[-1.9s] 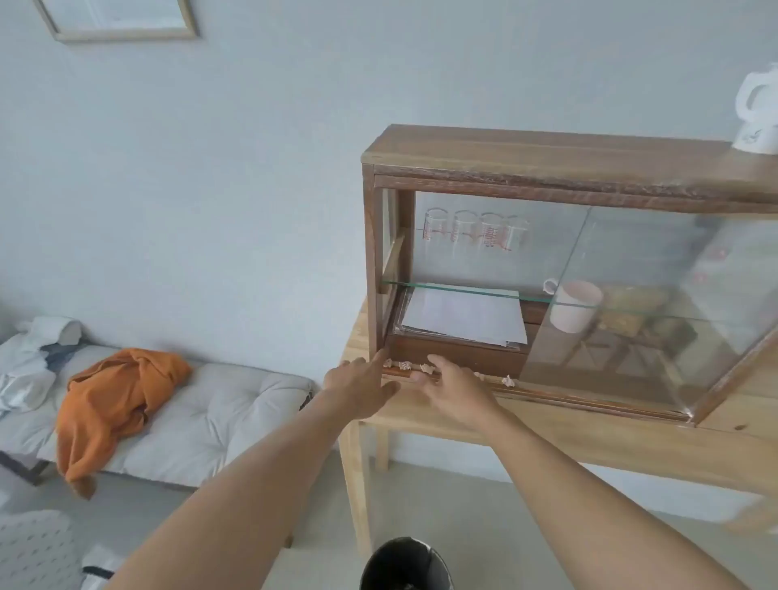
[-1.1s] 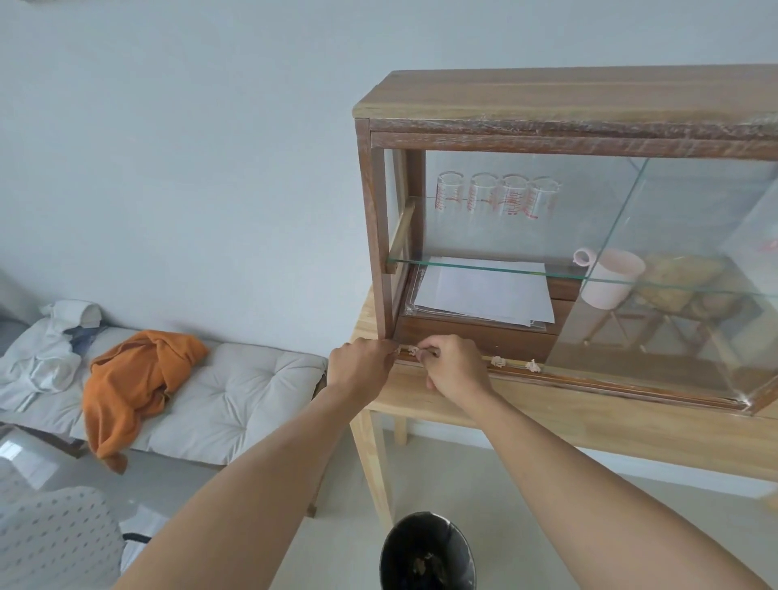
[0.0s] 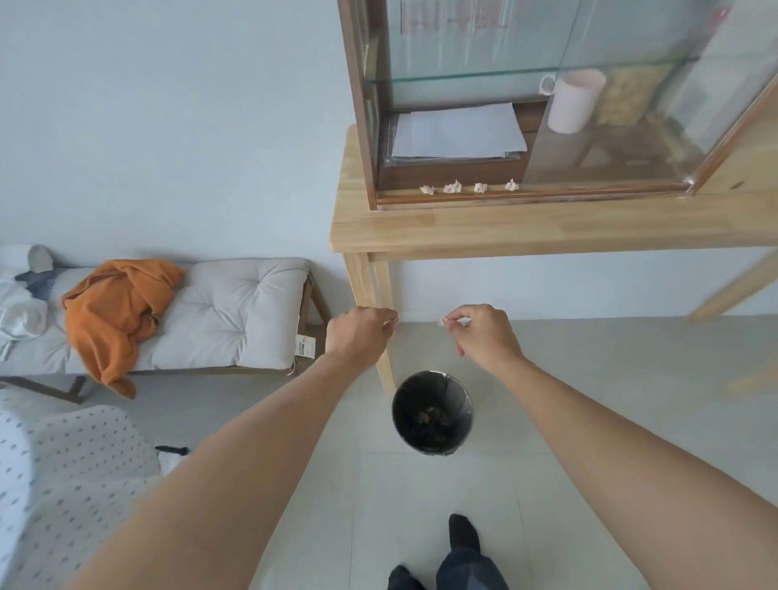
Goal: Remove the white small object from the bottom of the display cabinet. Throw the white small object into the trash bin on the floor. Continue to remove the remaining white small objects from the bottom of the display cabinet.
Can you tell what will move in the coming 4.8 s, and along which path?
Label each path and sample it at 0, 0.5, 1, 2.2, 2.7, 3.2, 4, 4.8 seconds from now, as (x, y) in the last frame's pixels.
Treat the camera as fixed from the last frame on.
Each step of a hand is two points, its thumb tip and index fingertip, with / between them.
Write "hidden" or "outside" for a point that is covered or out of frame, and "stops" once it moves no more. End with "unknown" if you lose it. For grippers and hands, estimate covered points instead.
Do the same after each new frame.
small white crumpled wad: (444, 321) (445, 379) hidden hidden hidden hidden hidden hidden
small white crumpled wad: (427, 190) (427, 190) (427, 190) (427, 190) (427, 190) (434, 187) (431, 213) (415, 334)
small white crumpled wad: (453, 187) (453, 187) (453, 187) (453, 187) (453, 187) (460, 187) (482, 223) (459, 342)
left hand: (391, 316)/(394, 319) (407, 369)/(409, 375) (414, 373)/(407, 359) (416, 208)/(403, 190) (427, 189)/(423, 176) (425, 187)/(430, 188) (433, 206)/(434, 206) (421, 327)/(421, 328)
right hand: (446, 318)/(443, 329) (453, 379)/(450, 387) (462, 361)/(464, 356) (474, 208)/(476, 202) (452, 180)/(454, 174) (462, 184)/(459, 191) (482, 218)/(481, 229) (459, 337)/(462, 344)

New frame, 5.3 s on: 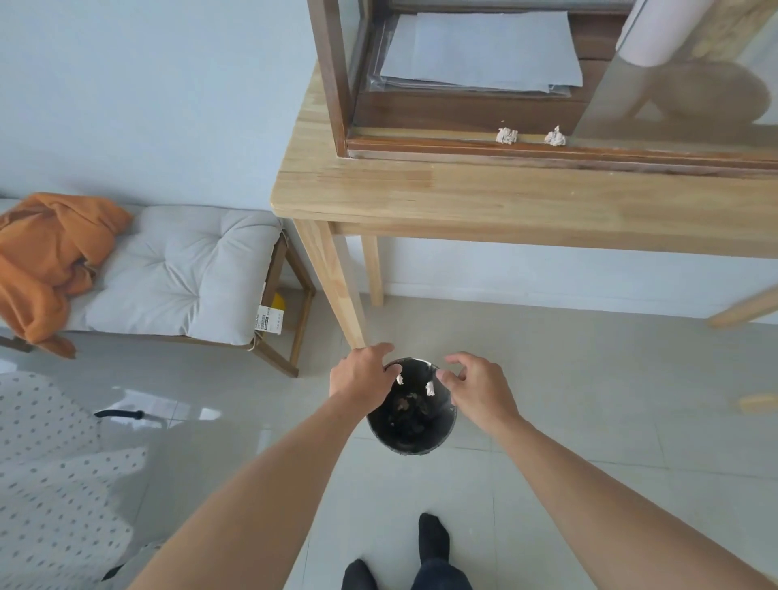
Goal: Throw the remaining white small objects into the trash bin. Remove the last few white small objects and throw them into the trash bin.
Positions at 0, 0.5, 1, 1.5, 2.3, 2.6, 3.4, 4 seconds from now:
small white crumpled wad: (507, 136) (507, 136) (507, 136) (507, 136) (504, 139) (457, 180) (427, 317) hidden
small white crumpled wad: (556, 137) (556, 137) (556, 137) (556, 137) (548, 141) (525, 173) (469, 319) hidden
left hand: (398, 359)/(391, 342) (398, 301)/(387, 269) (413, 192)/(402, 156) (499, 139)/(491, 106) (505, 132)/(500, 137) (475, 170)/(470, 175) (427, 310)/(423, 309) (412, 361)/(407, 349)
right hand: (440, 369)/(444, 361) (462, 307)/(468, 293) (503, 193)/(509, 179) (540, 133)/(546, 116) (555, 137)/(546, 144) (533, 169)/(525, 178) (470, 322)/(468, 325) (441, 371)/(442, 367)

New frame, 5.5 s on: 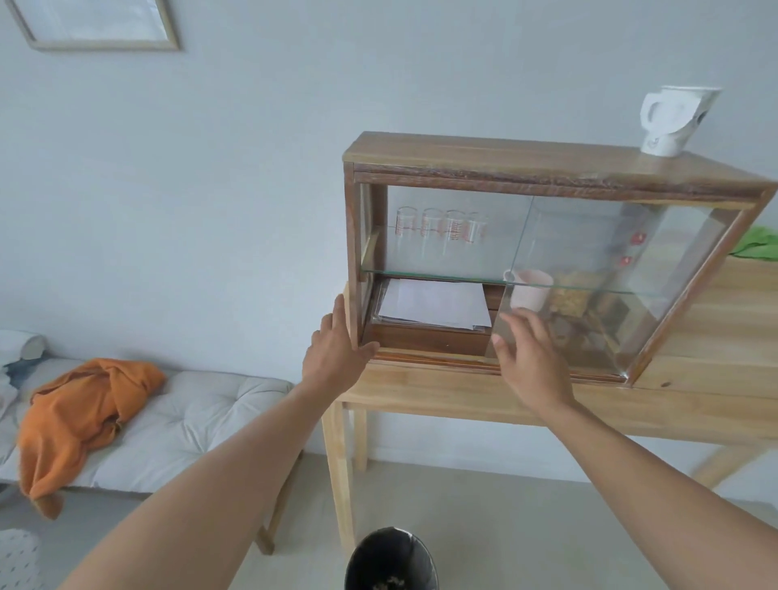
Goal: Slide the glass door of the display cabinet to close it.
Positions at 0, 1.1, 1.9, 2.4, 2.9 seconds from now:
sliding glass cabinet door: (586, 292) (526, 287) (468, 282) (446, 280) (438, 278)
left hand: (376, 342)/(338, 296) (385, 351)/(344, 291) (382, 351)/(343, 292) (379, 351)/(345, 292) (355, 351)/(350, 293)
right hand: (499, 339)/(505, 320) (463, 319)/(461, 267) (408, 314)/(400, 262) (385, 313)/(376, 259) (406, 315)/(386, 267)

